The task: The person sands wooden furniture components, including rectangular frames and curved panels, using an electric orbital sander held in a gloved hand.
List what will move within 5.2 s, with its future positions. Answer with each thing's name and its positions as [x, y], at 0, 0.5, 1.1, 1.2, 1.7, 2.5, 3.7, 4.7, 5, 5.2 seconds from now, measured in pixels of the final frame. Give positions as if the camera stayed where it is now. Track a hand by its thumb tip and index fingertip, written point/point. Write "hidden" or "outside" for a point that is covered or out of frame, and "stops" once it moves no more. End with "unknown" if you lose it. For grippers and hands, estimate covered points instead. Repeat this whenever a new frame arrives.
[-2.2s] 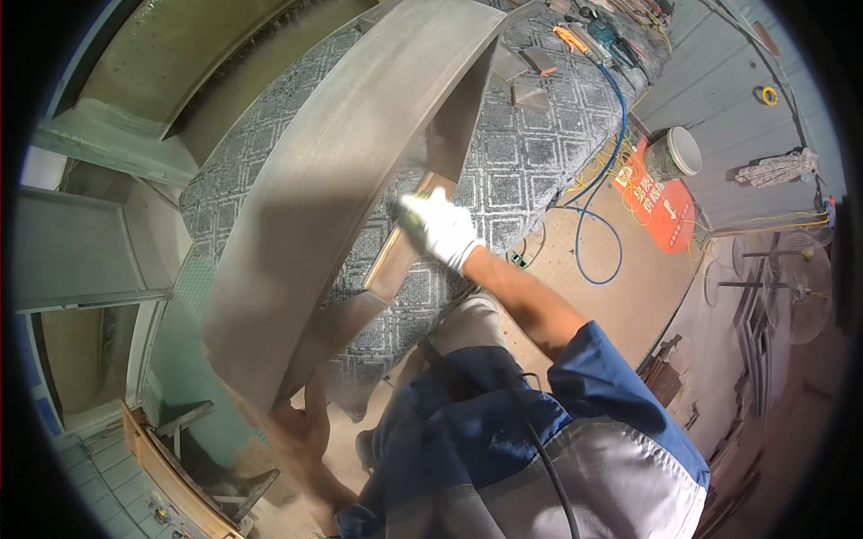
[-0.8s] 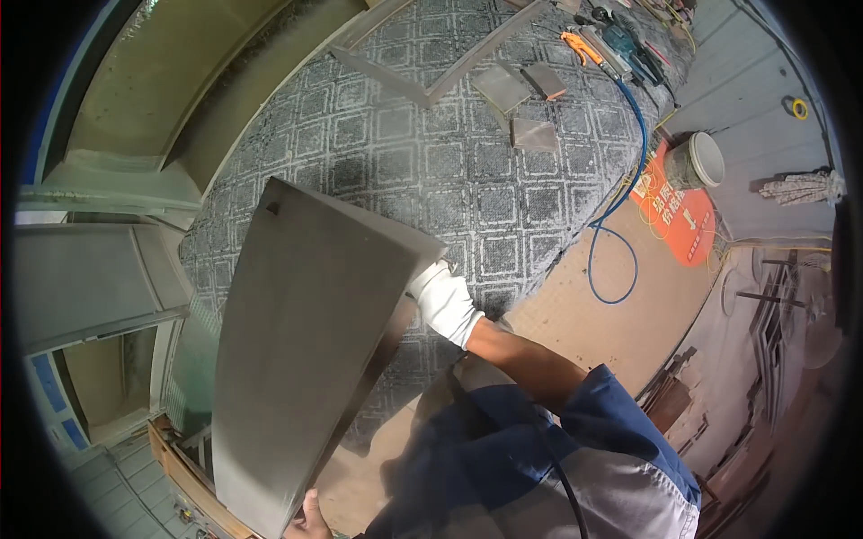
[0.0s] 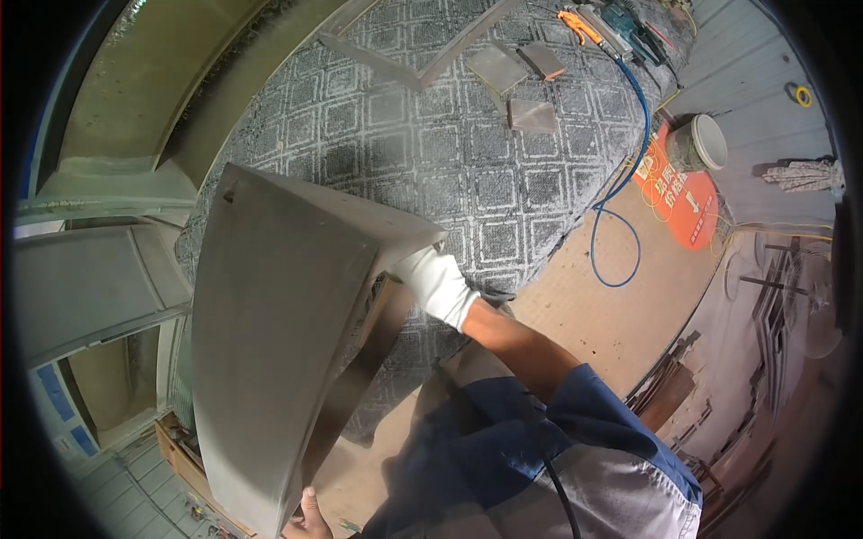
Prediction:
brown rectangular wooden frame: [299, 337] [299, 311] [329, 271] [320, 275] [384, 269] [361, 370] [373, 339] [387, 287] [389, 283] [387, 276]
green and black orbital sander: [395, 276] [399, 265] [422, 288] [448, 316] [415, 302] [381, 375] hidden [390, 323] [431, 236] hidden
left hand: [312, 485]/[304, 517] [304, 481]/[297, 481] [360, 401]/[329, 381] [347, 423]/[299, 396] [373, 360]/[316, 312] [293, 411]/[299, 388] [298, 410]/[306, 398] [288, 417]/[298, 402] [288, 422]/[288, 403] [297, 404]/[281, 377]
right hand: [397, 271]/[400, 261] [394, 289]/[386, 274] [424, 298]/[415, 272] [450, 324]/[440, 284] [409, 305]/[408, 279] [385, 377]/[363, 363] [390, 308]/[392, 293] [375, 336]/[366, 329] [427, 240]/[418, 229] [402, 276]/[387, 272]

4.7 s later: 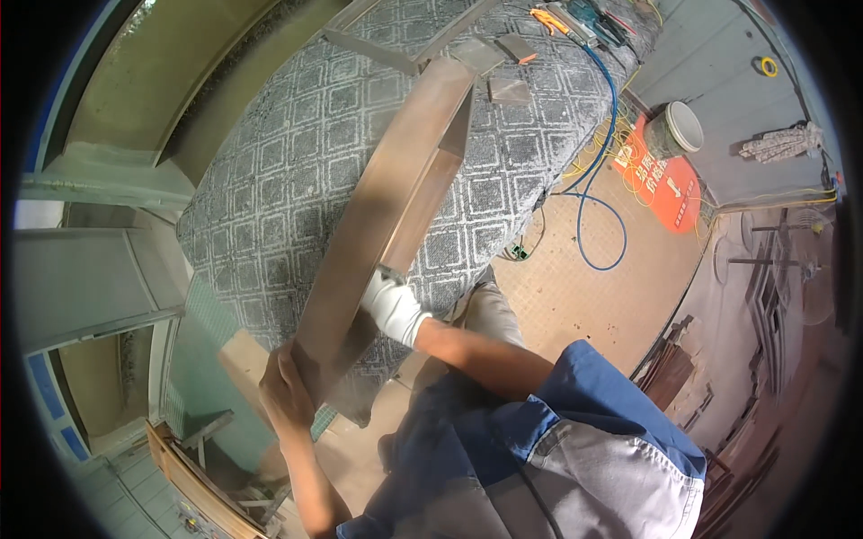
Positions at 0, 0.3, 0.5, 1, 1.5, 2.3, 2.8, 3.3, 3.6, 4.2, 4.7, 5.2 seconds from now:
brown rectangular wooden frame: [384, 222] [386, 222] [385, 212] [388, 220] [390, 220] [383, 227] [393, 201] [388, 229] [389, 216] [321, 154] [283, 207] [293, 209]
green and black orbital sander: [386, 276] [423, 190] hidden hidden hidden [417, 214] [411, 230] [418, 228] [472, 216] [409, 253] hidden hidden
left hand: [281, 353]/[292, 344] [280, 358]/[281, 342] [292, 329]/[279, 304] [299, 318]/[297, 305] [300, 321]/[300, 314] [295, 329]/[297, 327] [307, 320]/[288, 298] [360, 392]/[329, 370] [345, 372]/[316, 351] [316, 223]/[259, 163] [313, 273]/[228, 174] [313, 268]/[228, 171]
right hand: [371, 289]/[362, 283] [420, 193]/[412, 185] [397, 232]/[382, 230] [434, 180]/[408, 165] [438, 186]/[417, 176] [425, 222]/[400, 218] [417, 251]/[392, 243] [414, 230]/[404, 222] [474, 222]/[472, 186] [421, 260]/[405, 224] [375, 292]/[367, 281] [368, 294]/[356, 278]

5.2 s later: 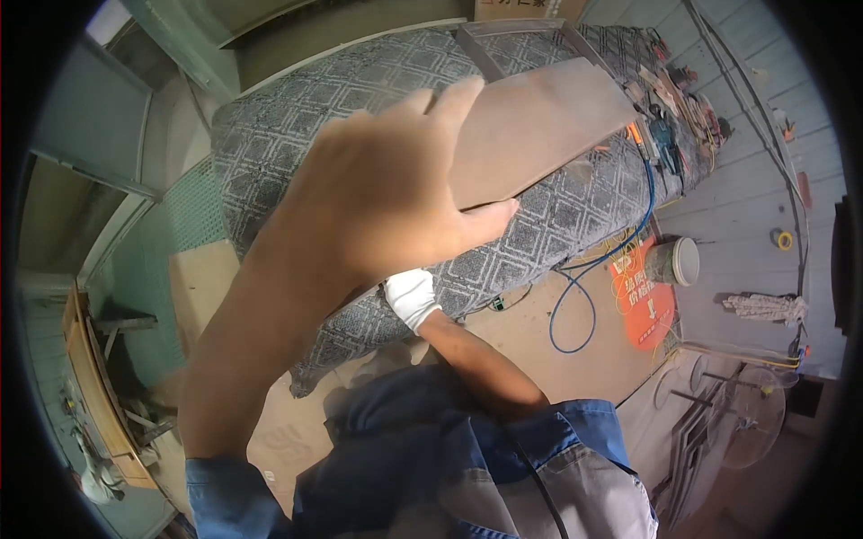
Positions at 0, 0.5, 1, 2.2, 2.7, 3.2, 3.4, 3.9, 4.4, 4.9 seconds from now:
brown rectangular wooden frame: [506, 151] [499, 152] [512, 146] [483, 161] [490, 155] [482, 154] [488, 151] [482, 153] [513, 133] [532, 174]
green and black orbital sander: hidden hidden hidden [463, 207] [450, 211] [462, 226] [421, 254] [453, 200] [428, 241] [526, 308]
left hand: [481, 204]/[462, 83] [470, 207]/[453, 88] [454, 200]/[464, 85] [450, 214]/[397, 89] [471, 217]/[403, 87] [440, 219]/[391, 85] [443, 223]/[401, 84] [413, 243]/[394, 95] [445, 213]/[443, 83] [434, 236]/[468, 118]
right hand: [386, 269]/[381, 250] [395, 243]/[398, 229] [451, 214]/[450, 194] [458, 223]/[451, 203] [441, 231]/[434, 210] [456, 240]/[444, 222] [417, 266]/[404, 249] [435, 204]/[448, 193] [435, 236]/[430, 215] [525, 321]/[544, 286]

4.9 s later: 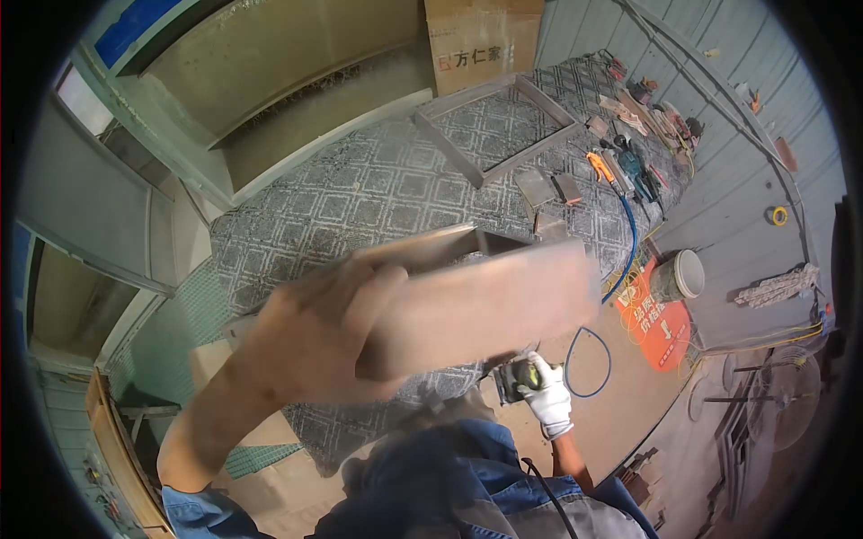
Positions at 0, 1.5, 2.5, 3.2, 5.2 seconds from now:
brown rectangular wooden frame: [458, 299] [374, 315] [363, 320] [355, 315] [369, 317]
green and black orbital sander: [519, 377] [435, 355] [399, 386] [313, 388] [416, 226]
left hand: [387, 364]/[389, 270] [322, 405]/[328, 402] [332, 392]/[328, 387] [324, 412]/[344, 393] [435, 371]/[414, 349]
right hand: [521, 389]/[533, 354] [444, 370]/[424, 351] [409, 396]/[392, 370] [329, 397]/[306, 391] [427, 224]/[406, 198]

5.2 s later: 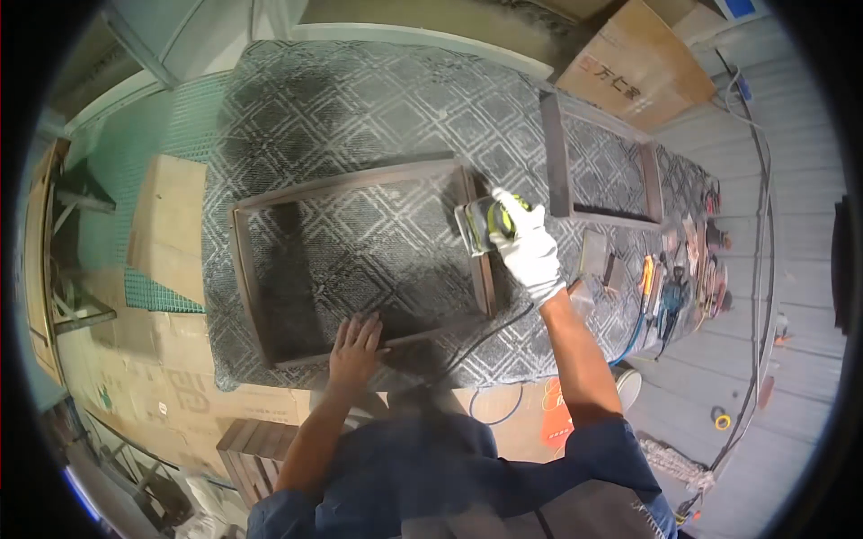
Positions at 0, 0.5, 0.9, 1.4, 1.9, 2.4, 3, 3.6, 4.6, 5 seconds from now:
brown rectangular wooden frame: [361, 260] [369, 254] [383, 285] [377, 280] [364, 286] [366, 283] [370, 287] [369, 280] [350, 282] [352, 287]
green and black orbital sander: [489, 222] [526, 370] [555, 378] [536, 389] [510, 270] [510, 268] [499, 389] [330, 407] [257, 308] [255, 218]
left hand: [391, 359]/[385, 326] [366, 344]/[362, 331] [311, 295]/[284, 302] [363, 222]/[350, 203] [390, 367]/[384, 360] [401, 372]/[385, 361] [351, 362]/[347, 340] [237, 353]/[259, 353] [273, 358]/[283, 347] [281, 360]/[281, 349]
right hand: [500, 229]/[505, 188] [522, 385]/[542, 354] [551, 386]/[582, 366] [533, 400]/[564, 376] [515, 282]/[526, 242] [516, 279]/[523, 241] [493, 409]/[506, 381] [328, 427]/[309, 408] [275, 327]/[247, 305] [267, 226]/[242, 193]

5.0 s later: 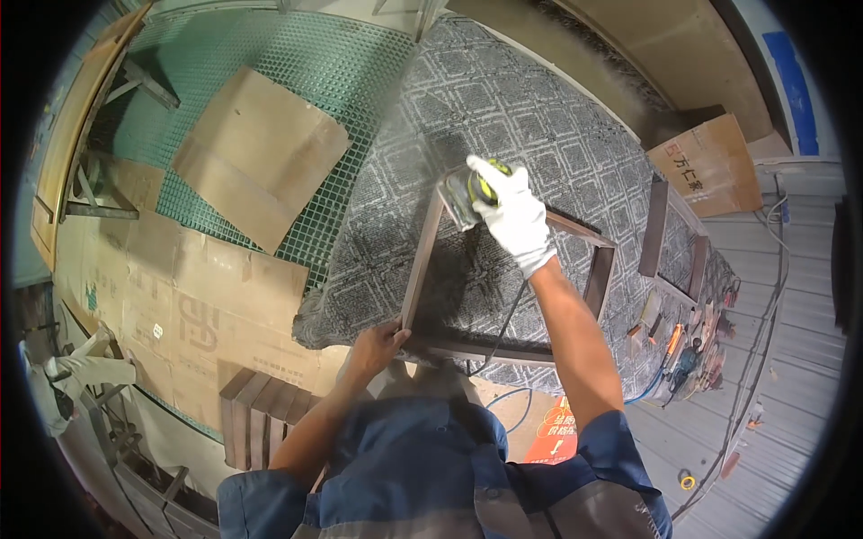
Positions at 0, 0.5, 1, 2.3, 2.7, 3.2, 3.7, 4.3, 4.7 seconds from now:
brown rectangular wooden frame: [506, 280] [509, 278] [492, 283] [650, 304] [646, 324] [628, 312] [626, 320] [645, 322] [643, 322]
green and black orbital sander: [473, 190] [500, 188] [605, 247] [591, 367] [576, 317] [492, 293] [470, 303] hidden hidden
left hand: [406, 331]/[398, 319] [405, 329]/[397, 328] [385, 331]/[377, 336] [645, 303]/[690, 281] [632, 345]/[667, 310] [572, 326]/[617, 291] [581, 332]/[622, 300] [577, 333]/[622, 304] [569, 326]/[617, 295]
right hand: [477, 201]/[473, 162] [496, 200]/[505, 159] [601, 254]/[625, 229] [586, 378]/[603, 352] [579, 309]/[591, 298] [501, 287]/[514, 268] [472, 291]/[490, 268] [534, 279]/[547, 265] [512, 274]/[518, 265]

